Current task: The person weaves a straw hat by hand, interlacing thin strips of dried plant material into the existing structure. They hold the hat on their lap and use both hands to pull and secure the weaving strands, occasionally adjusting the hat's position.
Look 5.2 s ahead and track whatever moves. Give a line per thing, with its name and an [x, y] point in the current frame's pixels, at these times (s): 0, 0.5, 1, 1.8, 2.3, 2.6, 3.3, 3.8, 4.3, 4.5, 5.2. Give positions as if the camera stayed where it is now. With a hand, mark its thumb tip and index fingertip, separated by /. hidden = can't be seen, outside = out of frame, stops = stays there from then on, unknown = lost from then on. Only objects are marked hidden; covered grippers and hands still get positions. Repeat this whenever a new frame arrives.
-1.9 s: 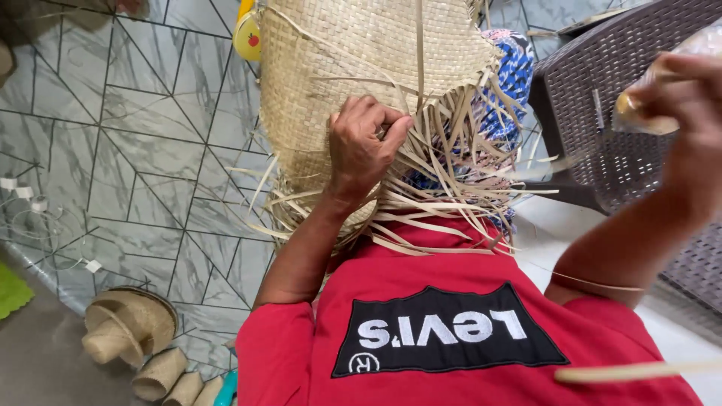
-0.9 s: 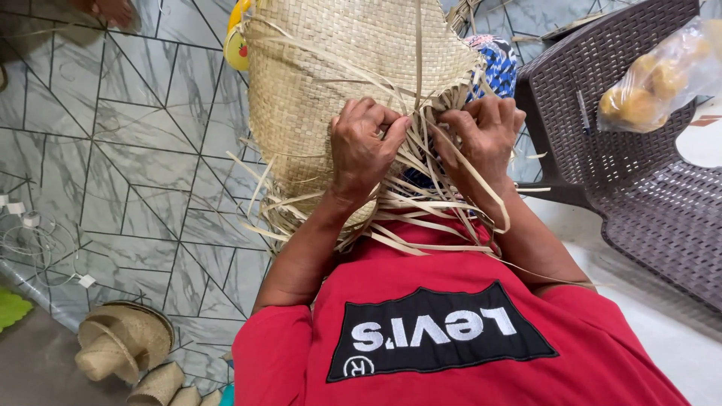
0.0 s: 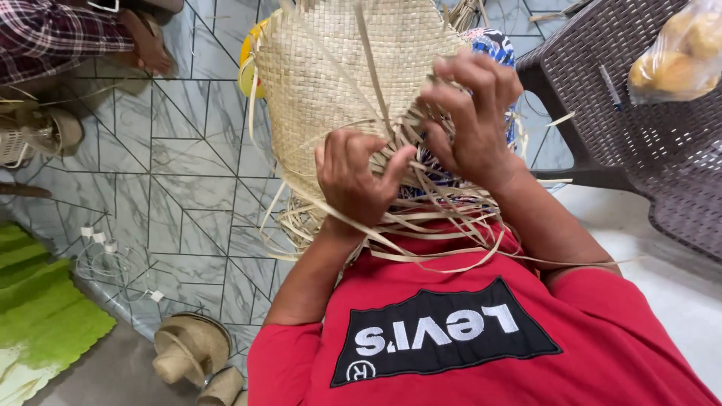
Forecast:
partly woven straw hat: [367, 113] [366, 114] [367, 107] [352, 113] [362, 117] [364, 113] [358, 114] [356, 117] [353, 117] [352, 117] [346, 122]
left hand: [413, 148]/[378, 146] [385, 146]/[374, 155] [355, 154]/[348, 137] [293, 182]/[294, 165] [355, 152]/[353, 161] [355, 149]/[356, 151] [356, 153]/[359, 146] [350, 153]/[349, 153] [355, 151]/[355, 156] [358, 147]/[355, 165] [353, 152]/[357, 154]
right hand: [423, 118]/[426, 91] [394, 119]/[380, 112] [386, 111]/[382, 105] [371, 122]/[367, 116] [377, 127]/[368, 119] [383, 128]/[361, 99] [384, 127]/[370, 119] [356, 144]/[377, 113] [361, 146]/[368, 129] [355, 146]/[371, 136] [359, 145]/[364, 149]

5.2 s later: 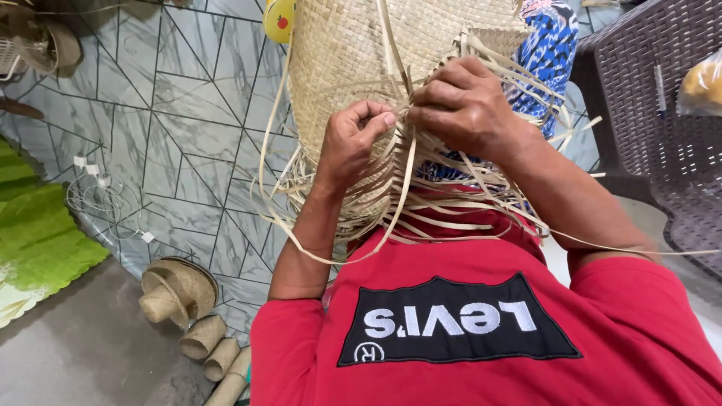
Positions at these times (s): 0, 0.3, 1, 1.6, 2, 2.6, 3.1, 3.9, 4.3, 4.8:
partly woven straw hat: [393, 81] [391, 83] [395, 85] [397, 88] [393, 89] [394, 91] [394, 92] [401, 83] [411, 75] [414, 81]
left hand: [393, 116]/[396, 120] [391, 123]/[391, 126] [398, 118]/[395, 125] [400, 127]/[403, 128] [398, 128]/[387, 136] [392, 127]/[391, 134] [395, 128]/[389, 138] [388, 118]/[385, 127] [396, 104]/[394, 109] [404, 108]/[396, 116]
right hand: [403, 109]/[408, 114] [400, 123]/[406, 126] [410, 124]/[413, 131] [404, 125]/[409, 120] [404, 129]/[402, 116] [400, 136]/[399, 117] [401, 120]/[405, 121] [401, 134]/[400, 136] [422, 143]/[409, 134] [429, 94]/[446, 28]

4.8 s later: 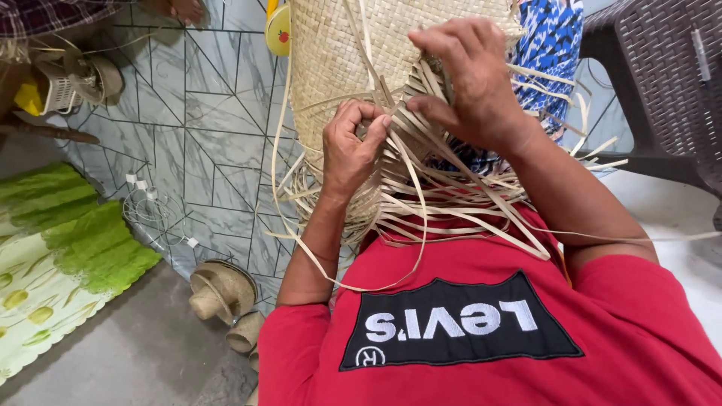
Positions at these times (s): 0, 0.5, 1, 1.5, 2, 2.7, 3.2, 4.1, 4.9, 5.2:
partly woven straw hat: [393, 90] [397, 93] [404, 111] [390, 127] [436, 167] [430, 119] [415, 117] [401, 128] [393, 139] [400, 136]
left hand: [387, 117]/[382, 124] [391, 124]/[388, 127] [406, 143]/[401, 149] [412, 176]/[406, 177] [380, 230]/[385, 241] [399, 155]/[394, 171] [401, 150]/[400, 168] [395, 158]/[393, 172] [401, 171]/[403, 170] [400, 172]/[391, 177]
right hand: [406, 103]/[416, 35] [503, 61]/[503, 22] [534, 71]/[523, 56] [508, 99]/[507, 90] [569, 168]/[574, 170] [519, 93]/[520, 78] [435, 211]/[423, 194] [657, 207]/[629, 182] [399, 164]/[404, 154] [395, 160]/[401, 149]

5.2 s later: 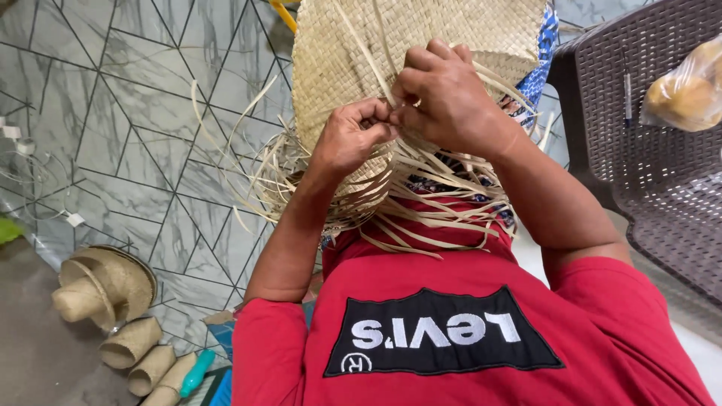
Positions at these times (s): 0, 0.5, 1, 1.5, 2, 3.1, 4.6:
left hand: [394, 132]/[386, 133] [396, 114]/[391, 113] [401, 120]/[402, 118] [416, 116]/[416, 118] [418, 115]/[418, 115] [416, 117]/[412, 119] [435, 114]/[423, 112]
right hand: [393, 115]/[402, 104] [405, 138]/[408, 142] [422, 127]/[428, 118] [428, 124]/[437, 138] [434, 134]/[437, 140] [418, 94]/[428, 86] [441, 91]/[451, 108]

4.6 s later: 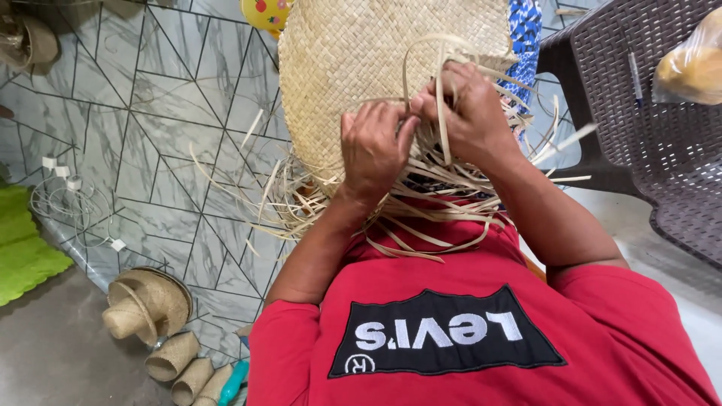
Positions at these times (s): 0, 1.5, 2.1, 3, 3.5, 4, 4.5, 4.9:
partly woven straw hat: [386, 95] [386, 92] [386, 94] [384, 94] [386, 92] [388, 89] [396, 79] [391, 84]
left hand: [416, 119]/[406, 118] [404, 106]/[408, 98] [406, 107]/[412, 100] [403, 96]/[407, 96] [410, 101]/[409, 107] [403, 104]/[406, 106] [421, 97]/[408, 116] [415, 96]/[406, 117]
right hand: [418, 97]/[430, 112] [436, 123]/[435, 117] [424, 126]/[442, 123] [436, 123]/[434, 118] [431, 129]/[439, 123] [493, 217]/[485, 216] [589, 236]/[570, 226] [430, 120]/[438, 125]

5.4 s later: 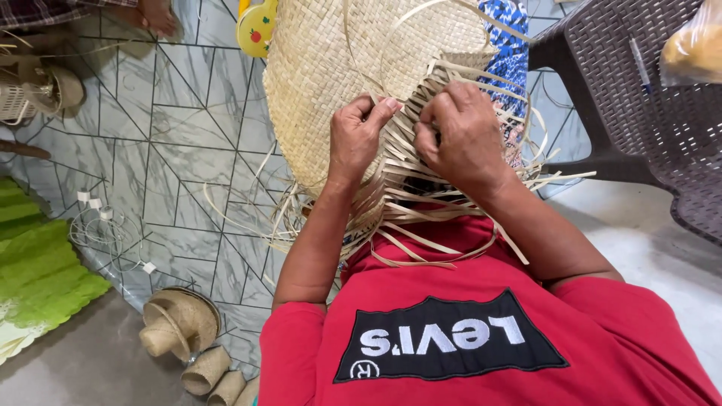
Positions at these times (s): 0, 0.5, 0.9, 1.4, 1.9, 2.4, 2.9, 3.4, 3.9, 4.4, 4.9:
left hand: [395, 104]/[398, 111] [402, 105]/[396, 118] [413, 154]/[398, 150] [419, 134]/[405, 142] [374, 146]/[375, 151] [369, 147]/[367, 148] [380, 131]/[381, 135] [383, 140]/[378, 126] [382, 149]/[376, 131] stops
right hand: [425, 117]/[429, 121] [378, 174]/[370, 179] [448, 113]/[439, 105] [424, 98]/[423, 103] [403, 117]/[405, 115] [395, 130]/[402, 125] [406, 96]/[405, 76] [397, 129]/[401, 127] [388, 144]/[402, 140] [386, 145]/[405, 147] [387, 156]/[405, 148]

